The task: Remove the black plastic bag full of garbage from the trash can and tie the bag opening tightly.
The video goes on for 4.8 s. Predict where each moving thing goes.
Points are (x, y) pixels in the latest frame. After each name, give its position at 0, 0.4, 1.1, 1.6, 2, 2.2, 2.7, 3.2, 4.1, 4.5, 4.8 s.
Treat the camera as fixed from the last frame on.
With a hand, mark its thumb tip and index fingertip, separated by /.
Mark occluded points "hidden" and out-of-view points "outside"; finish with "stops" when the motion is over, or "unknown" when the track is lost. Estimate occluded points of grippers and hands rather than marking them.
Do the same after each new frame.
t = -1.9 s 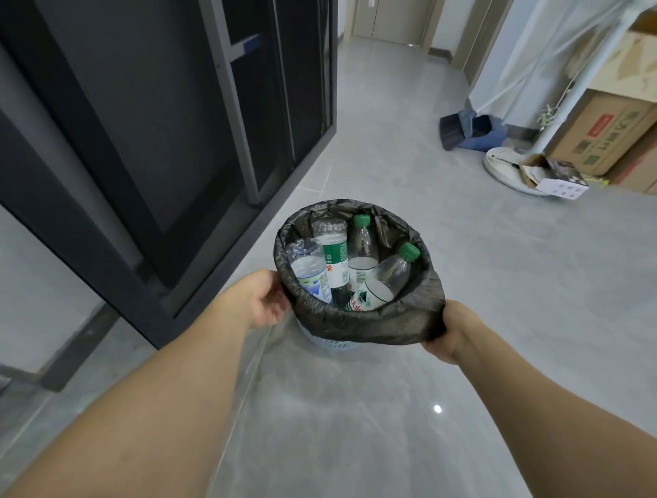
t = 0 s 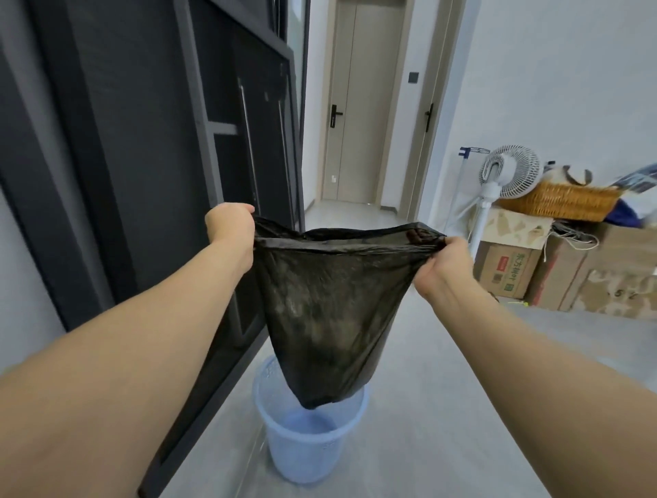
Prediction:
black plastic garbage bag: (331, 313) (419, 334) outside outside outside outside outside outside outside outside outside
left hand: (248, 215)/(251, 210) (337, 151)/(366, 135) outside/(372, 479) outside/(375, 471) outside outside outside outside outside outside outside
right hand: (435, 242)/(428, 236) (584, 170)/(563, 176) (599, 497)/outside (542, 474)/(514, 459) (563, 489)/(545, 483) outside outside unknown

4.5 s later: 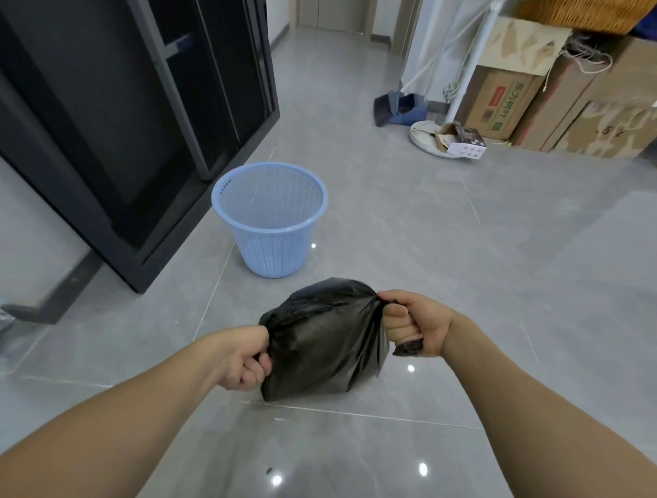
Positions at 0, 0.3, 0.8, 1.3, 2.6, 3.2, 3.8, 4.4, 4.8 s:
black plastic garbage bag: (323, 341) (340, 328) (354, 323) (373, 363) (344, 356) (338, 376) (315, 344) (332, 342) (340, 339)
left hand: (259, 360)/(266, 352) (292, 285)/(285, 305) (329, 360)/(328, 370) (351, 355)/(339, 356) (315, 304)/(312, 306) (315, 295)/(313, 302) (300, 279)/(303, 291) (310, 263)/(314, 276) (317, 255)/(326, 264)
right hand: (375, 298)/(404, 313) (401, 268)/(409, 277) (397, 270)/(386, 263) (359, 303)/(358, 284) (327, 332)/(320, 334) (323, 357)/(331, 360) (337, 313)/(343, 308) (350, 284)/(351, 280) (359, 279)/(362, 281)

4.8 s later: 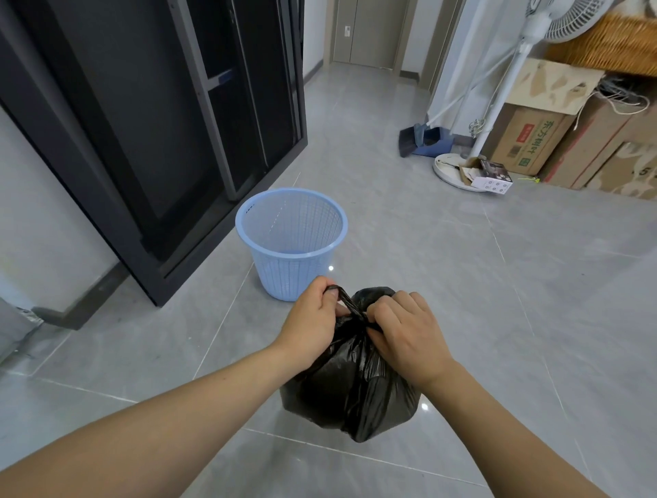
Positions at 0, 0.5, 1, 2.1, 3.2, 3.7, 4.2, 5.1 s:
black plastic garbage bag: (349, 375) (345, 392) (368, 382) (358, 393) (342, 390) (321, 401) (333, 384) (365, 348)
left hand: (332, 285)/(340, 296) (338, 309)/(333, 305) (345, 358)/(328, 359) (334, 314)/(336, 332) (315, 319)/(316, 336) (306, 354)/(309, 353) (311, 332)/(316, 326) (340, 324)/(326, 337)
right hand: (373, 314)/(375, 316) (363, 321)/(362, 319) (370, 333)/(381, 337) (364, 323)/(363, 332) (375, 347)/(386, 346) (352, 353)/(383, 375) (374, 341)/(387, 351) (398, 303)/(391, 299)

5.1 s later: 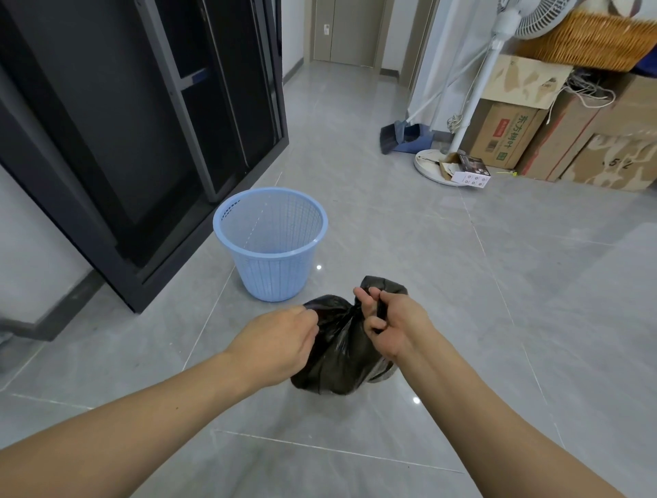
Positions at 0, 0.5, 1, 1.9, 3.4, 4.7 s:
black plastic garbage bag: (344, 344) (336, 352) (329, 370) (327, 386) (357, 365) (348, 373)
left hand: (318, 322)/(305, 335) (319, 327)/(319, 331) (318, 314)/(321, 314) (313, 295)/(319, 302) (319, 320)/(318, 329) (315, 325)/(314, 335)
right hand: (377, 298)/(369, 294) (363, 312)/(351, 310) (337, 341)/(334, 350) (346, 325)/(340, 318) (379, 339)/(358, 327) (368, 313)/(368, 328)

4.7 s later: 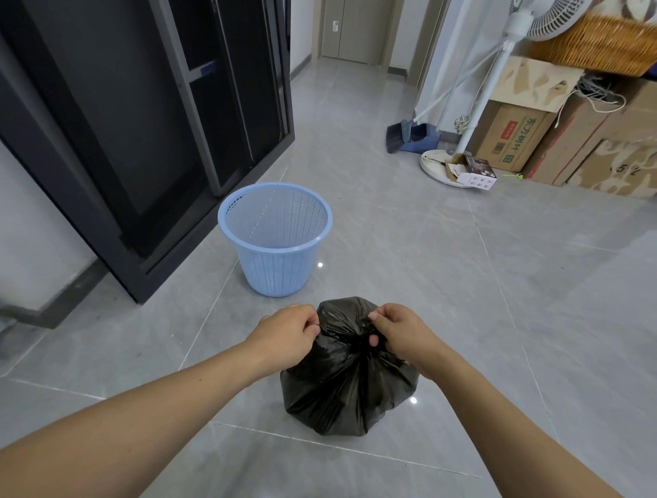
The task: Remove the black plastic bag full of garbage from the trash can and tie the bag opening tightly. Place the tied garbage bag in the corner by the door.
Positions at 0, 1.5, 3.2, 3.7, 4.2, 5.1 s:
black plastic garbage bag: (349, 370) (336, 378) hidden hidden hidden hidden
left hand: (318, 321)/(316, 331) (291, 352)/(277, 365) unknown
right hand: (372, 311)/(370, 326) (374, 310)/(375, 310) unknown

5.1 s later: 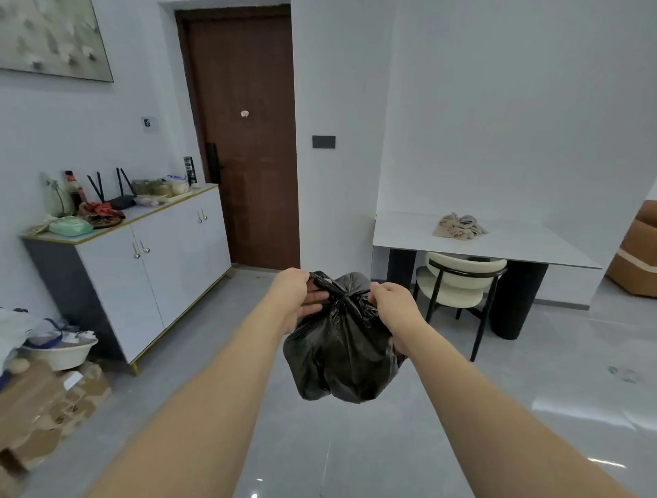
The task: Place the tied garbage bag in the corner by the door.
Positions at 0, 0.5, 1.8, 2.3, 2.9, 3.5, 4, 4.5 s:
black plastic garbage bag: (343, 342) (337, 254) (307, 195) (302, 200) (303, 246) (303, 279) (303, 272) (303, 272)
left hand: (304, 274)/(319, 275) (313, 216)/(324, 220) (298, 183)/(301, 183) (296, 194)/(300, 197) (293, 242)/(296, 242) (299, 275)/(301, 275) (299, 241)/(301, 242) (299, 170)/(298, 169)
right hand: (378, 283)/(372, 300) (351, 227)/(348, 231) (314, 186)/(312, 187) (312, 195)/(309, 196) (308, 245)/(306, 248) (312, 278)/(310, 279) (316, 244)/(317, 246) (318, 175)/(322, 175)

